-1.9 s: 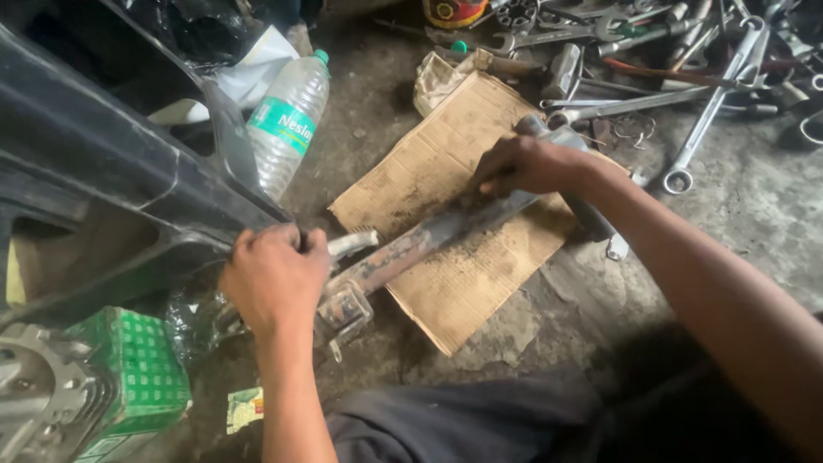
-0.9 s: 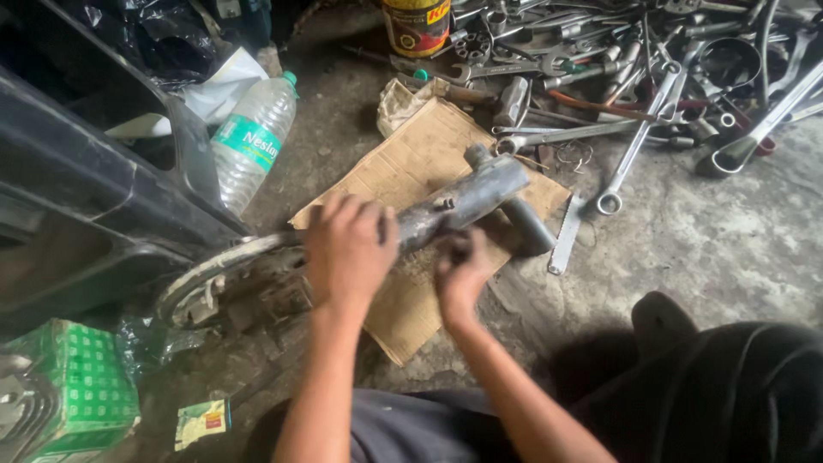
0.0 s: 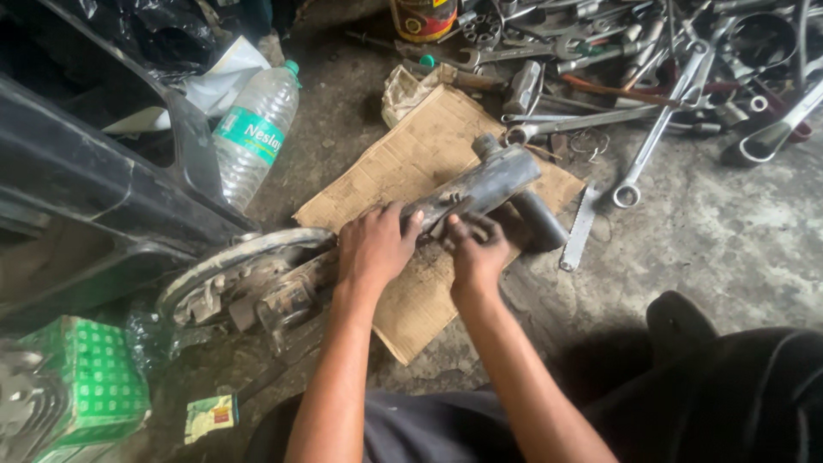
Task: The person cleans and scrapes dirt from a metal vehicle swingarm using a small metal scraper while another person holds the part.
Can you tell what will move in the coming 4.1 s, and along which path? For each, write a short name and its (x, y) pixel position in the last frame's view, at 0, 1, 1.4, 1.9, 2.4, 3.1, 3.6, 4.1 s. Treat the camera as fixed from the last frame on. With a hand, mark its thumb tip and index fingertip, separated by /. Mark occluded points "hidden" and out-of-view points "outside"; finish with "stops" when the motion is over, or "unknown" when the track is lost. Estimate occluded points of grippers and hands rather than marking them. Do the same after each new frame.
dark strip of sandpaper: (463, 225) (503, 208) (501, 213) (475, 218) (463, 226) hidden hidden hidden
left hand: (418, 214)/(401, 210) (410, 204)/(390, 213) (402, 204)/(389, 215) (399, 203)/(386, 215) (403, 202)/(389, 213) (400, 192)/(387, 210) stops
right hand: (453, 217)/(465, 215) (486, 196)/(500, 195) (488, 201)/(502, 201) (460, 211)/(476, 207) (456, 222)/(470, 210) (504, 211)/(481, 161) (498, 187)/(493, 163) (505, 189)/(513, 176)

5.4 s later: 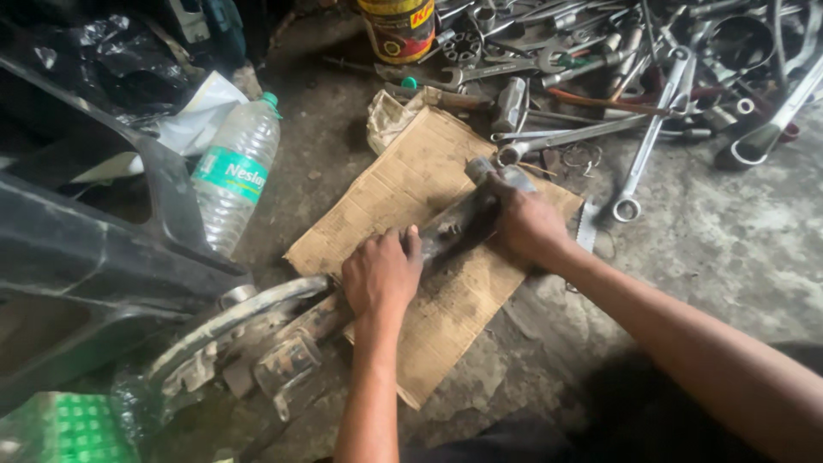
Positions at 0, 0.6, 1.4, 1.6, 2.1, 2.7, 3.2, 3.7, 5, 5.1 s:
metal vehicle swingarm: (363, 286) (365, 291) (362, 294) (362, 298) (364, 292) (354, 271) stops
flat metal scraper blade: (585, 235) (585, 235) (585, 235) (585, 235) (579, 248) (565, 202) (548, 199) (530, 196) hidden hidden
dark strip of sandpaper: hidden hidden (580, 301) (552, 348) stops
left hand: (412, 228)/(398, 244) (418, 229)/(402, 250) (425, 231)/(403, 248) (445, 256)/(405, 231) (434, 277)/(402, 240) (421, 247)/(390, 222) (425, 244)/(391, 219) stops
right hand: (487, 234)/(495, 207) (500, 237)/(509, 183) (586, 301)/(562, 260) (589, 228)/(591, 229) (566, 251)/(589, 259) (578, 209)/(572, 210) (528, 213)/(509, 208) (515, 197)/(515, 191) (508, 208)/(494, 186) (505, 204)/(495, 185)

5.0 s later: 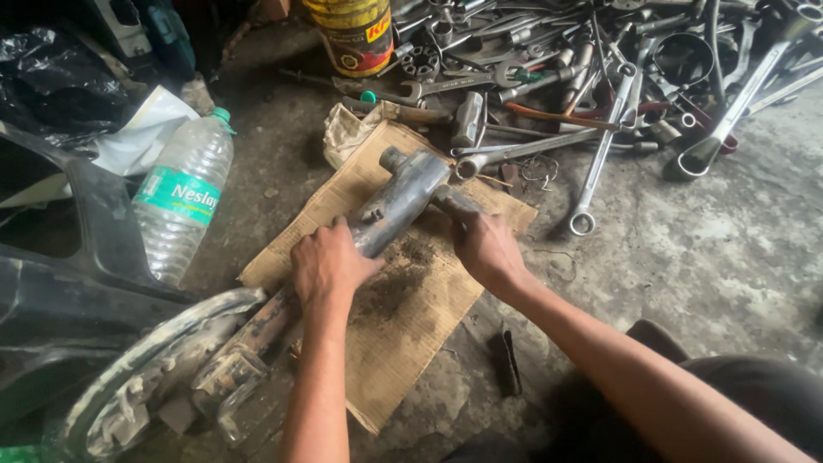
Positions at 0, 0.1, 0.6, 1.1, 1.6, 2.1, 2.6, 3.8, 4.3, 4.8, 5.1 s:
flat metal scraper blade: hidden hidden hidden (479, 191) (483, 191) (472, 192) (462, 197) (467, 194) (482, 192) stops
right hand: (458, 223)/(444, 200) (455, 219)/(445, 200) (456, 219)/(442, 199) (468, 207)/(461, 196) (475, 182)/(466, 196) (453, 208)/(457, 200) (448, 211)/(456, 199) (484, 190)/(491, 195) (475, 201)/(476, 192) (470, 194)/(466, 199) (471, 202)/(472, 209)

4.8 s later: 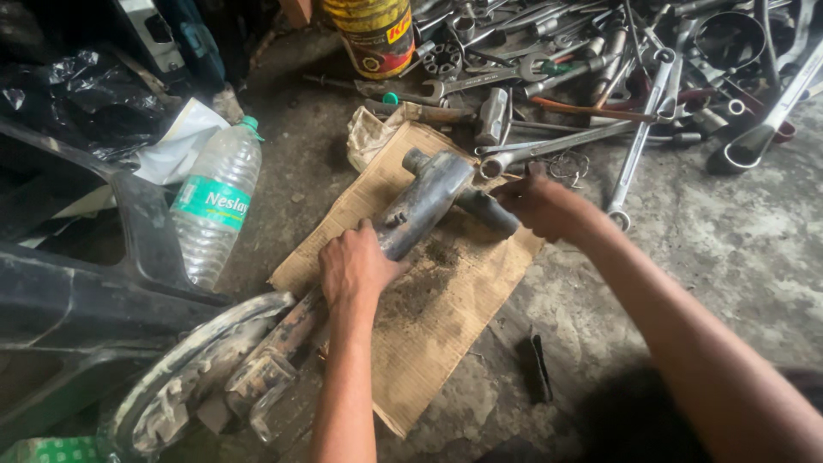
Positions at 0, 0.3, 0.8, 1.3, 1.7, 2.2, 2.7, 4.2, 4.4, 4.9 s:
flat metal scraper blade: (507, 189) (501, 192) (490, 188) (488, 187) (485, 195) (482, 198) (478, 202) (488, 194) (480, 201) (481, 200)
right hand: (494, 195)/(490, 200) (496, 203)/(497, 210) (490, 201)/(482, 188) (491, 191)/(479, 189) (488, 196)/(480, 191) (475, 227)/(481, 214) (476, 233)/(471, 209) (501, 201)/(495, 196) (482, 216)/(481, 196) (481, 226)/(467, 211)

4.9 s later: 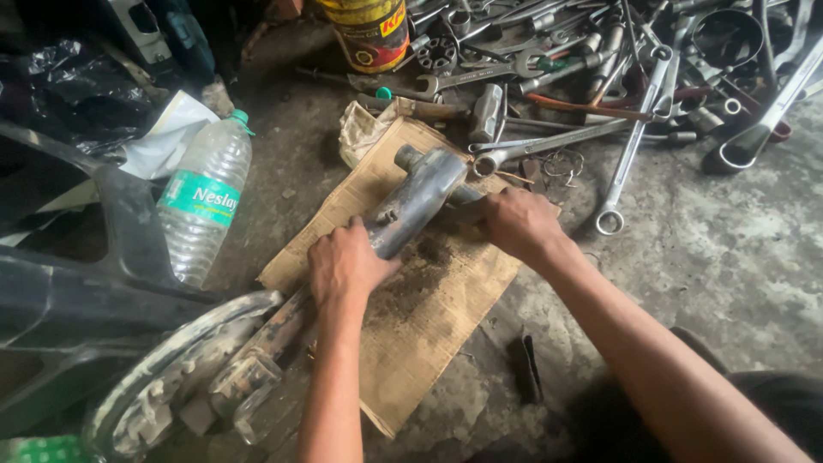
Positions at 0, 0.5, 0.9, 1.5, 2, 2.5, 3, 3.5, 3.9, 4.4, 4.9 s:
flat metal scraper blade: (471, 197) (468, 193) (452, 221) (454, 233) (453, 222) (443, 232) (443, 231) (451, 226) (441, 229) (444, 231) (451, 227)
right hand: (471, 224)/(457, 208) (474, 225)/(478, 224) (465, 240)/(454, 216) (450, 254)/(461, 234) (450, 236)/(451, 225) (443, 242)/(442, 231) (444, 241)/(445, 230) (444, 238)/(436, 232) (442, 239)/(434, 235) (439, 244)/(436, 246) (444, 243)/(438, 250)

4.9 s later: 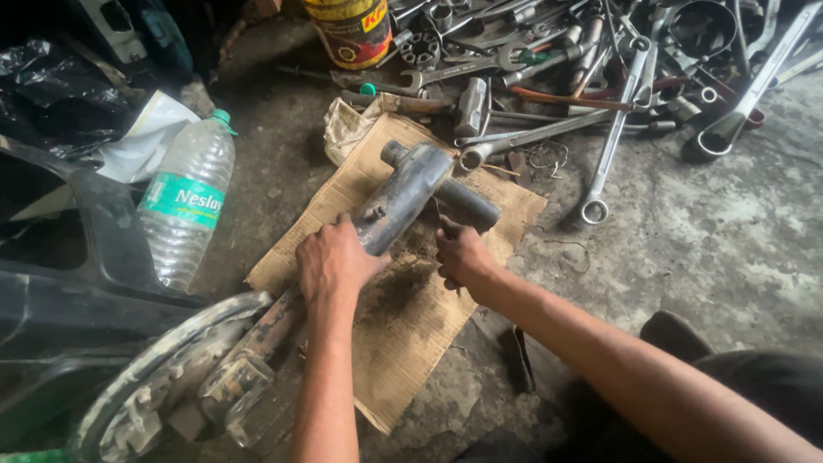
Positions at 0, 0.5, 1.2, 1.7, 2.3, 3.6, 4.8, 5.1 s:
flat metal scraper blade: (440, 220) (437, 219) (440, 219) (440, 215) (438, 218) (450, 203) (440, 212) (442, 211)
right hand: (434, 236)/(429, 244) (437, 234)/(438, 236) (441, 221)/(432, 229) (437, 225)/(438, 211) (435, 223)/(431, 213) (453, 221)/(452, 201) (440, 222)/(437, 219) (447, 224)/(442, 218)

